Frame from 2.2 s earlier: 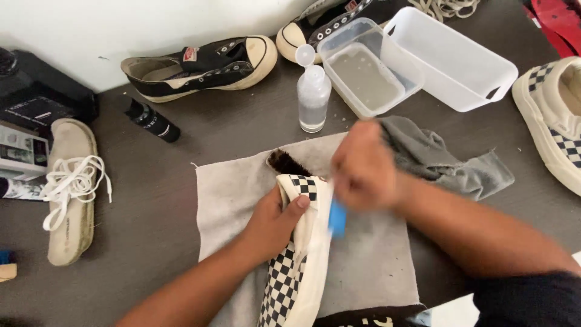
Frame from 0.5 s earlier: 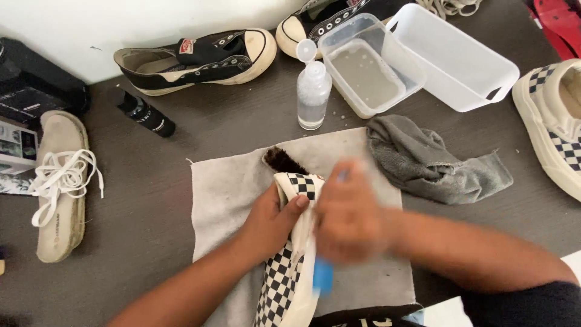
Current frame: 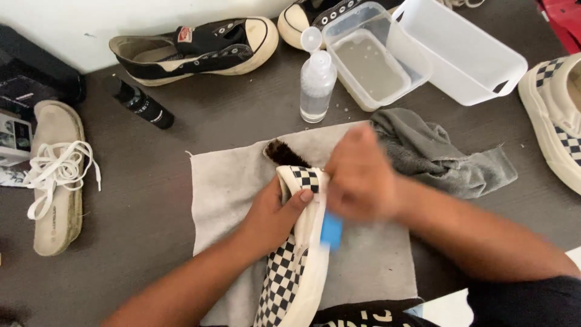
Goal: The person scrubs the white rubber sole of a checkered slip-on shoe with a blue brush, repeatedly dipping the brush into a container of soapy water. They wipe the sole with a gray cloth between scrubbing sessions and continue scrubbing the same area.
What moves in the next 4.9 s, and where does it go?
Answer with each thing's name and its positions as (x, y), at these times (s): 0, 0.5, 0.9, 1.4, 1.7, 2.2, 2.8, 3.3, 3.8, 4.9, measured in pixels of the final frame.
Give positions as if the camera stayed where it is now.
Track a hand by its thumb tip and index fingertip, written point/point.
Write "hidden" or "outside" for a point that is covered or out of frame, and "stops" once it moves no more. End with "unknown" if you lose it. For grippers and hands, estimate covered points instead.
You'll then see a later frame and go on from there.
blue and red scrub brush: (339, 204) (347, 173) (344, 182) (323, 253) (330, 253) (340, 211) (337, 248) (348, 185) (345, 194) (342, 205)
right hand: (327, 189)/(341, 194) (338, 155)/(356, 164) (339, 160)/(356, 171) (304, 243)/(327, 246) (324, 237)/(338, 249) (322, 196)/(341, 204) (323, 243)/(340, 249) (343, 164)/(351, 176) (338, 172)/(353, 181) (333, 188)/(349, 193)

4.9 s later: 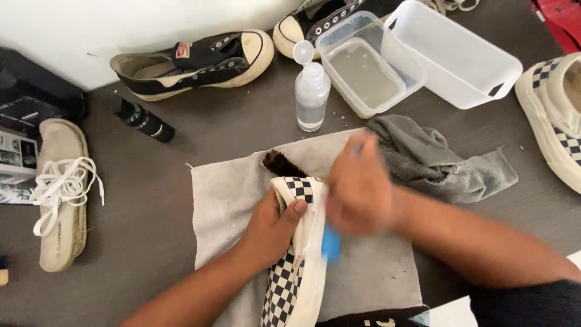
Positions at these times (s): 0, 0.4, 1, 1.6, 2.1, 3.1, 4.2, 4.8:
blue and red scrub brush: (339, 213) (335, 231) (347, 178) (338, 218) (340, 185) (348, 170) (348, 193) (345, 203)
right hand: (329, 197)/(345, 201) (318, 227)/(337, 225) (329, 164)/(349, 170) (324, 206)/(335, 212) (326, 165)/(346, 173) (341, 155)/(353, 165) (342, 178)/(355, 189) (339, 192)/(348, 202)

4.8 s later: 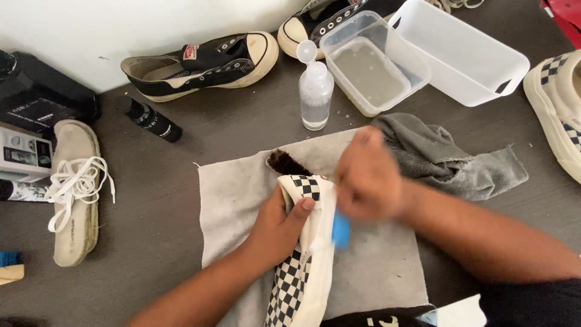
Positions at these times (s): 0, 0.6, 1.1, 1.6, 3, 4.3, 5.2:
blue and red scrub brush: (348, 202) (334, 287) (350, 187) (342, 242) (348, 204) (352, 187) (335, 251)
right hand: (342, 191)/(351, 201) (316, 264)/(336, 265) (352, 176)/(349, 187) (344, 215)/(343, 216) (335, 190)/(350, 200) (344, 180)/(353, 189) (320, 227)/(337, 231)

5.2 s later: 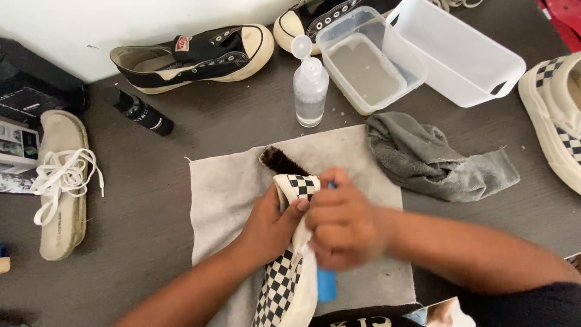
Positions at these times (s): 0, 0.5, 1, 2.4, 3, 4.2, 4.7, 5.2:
blue and red scrub brush: (328, 252) (346, 168) (334, 250) (330, 258) (334, 217) (337, 223) (341, 208) (335, 240)
right hand: (314, 227)/(331, 231) (335, 162)/(349, 172) (328, 225)/(343, 227) (315, 236)/(333, 241) (324, 198)/(340, 205) (332, 215)/(343, 220) (335, 195)/(349, 204) (325, 226)/(343, 231)

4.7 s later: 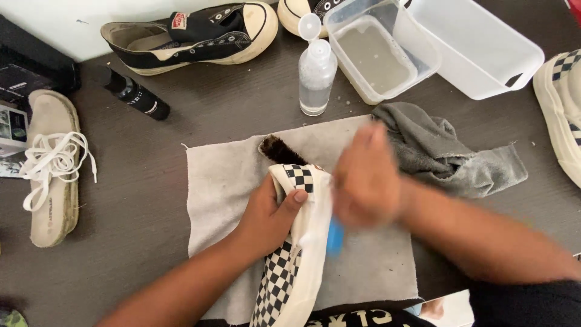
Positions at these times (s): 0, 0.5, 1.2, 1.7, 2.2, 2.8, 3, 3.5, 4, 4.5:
blue and red scrub brush: (344, 203) (338, 237) (336, 240) (345, 195) (327, 273) (323, 265) (343, 185) (329, 250) (346, 171) (319, 256)
right hand: (338, 190)/(352, 200) (328, 222)/(346, 228) (326, 228)/(345, 235) (335, 191)/(349, 197) (314, 246)/(334, 247) (329, 231)/(340, 237) (336, 180)/(354, 188) (311, 235)/(333, 239) (337, 165)/(349, 175) (308, 232)/(330, 238)

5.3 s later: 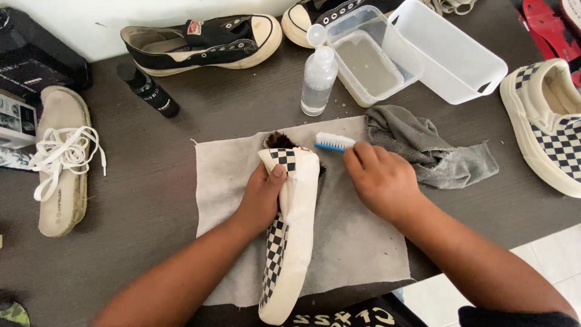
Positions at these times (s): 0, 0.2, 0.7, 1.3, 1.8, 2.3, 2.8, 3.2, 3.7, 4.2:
blue and red scrub brush: (358, 149) (344, 168) stops
gray wiping cloth: (428, 152) (428, 152) (412, 144) (316, 141) (330, 172) (323, 235) (345, 163) (324, 202) (352, 252) (313, 230)
left hand: (282, 162)/(292, 156) (283, 163)/(292, 155) (284, 164)/(293, 154) (280, 167)/(292, 157) (286, 166)/(297, 161) (290, 170)/(298, 165) (288, 169)/(297, 164) (286, 168)/(296, 161) (288, 170)/(296, 162) (296, 172)/(300, 168)
right hand: (355, 160)/(352, 156) (344, 179)/(344, 168) (403, 151)/(405, 118) (334, 158)/(306, 132) (319, 198)/(307, 192) (331, 279)/(315, 273) (360, 165)/(359, 125) (335, 220)/(315, 189) (363, 252)/(340, 241) (335, 253)/(297, 220)

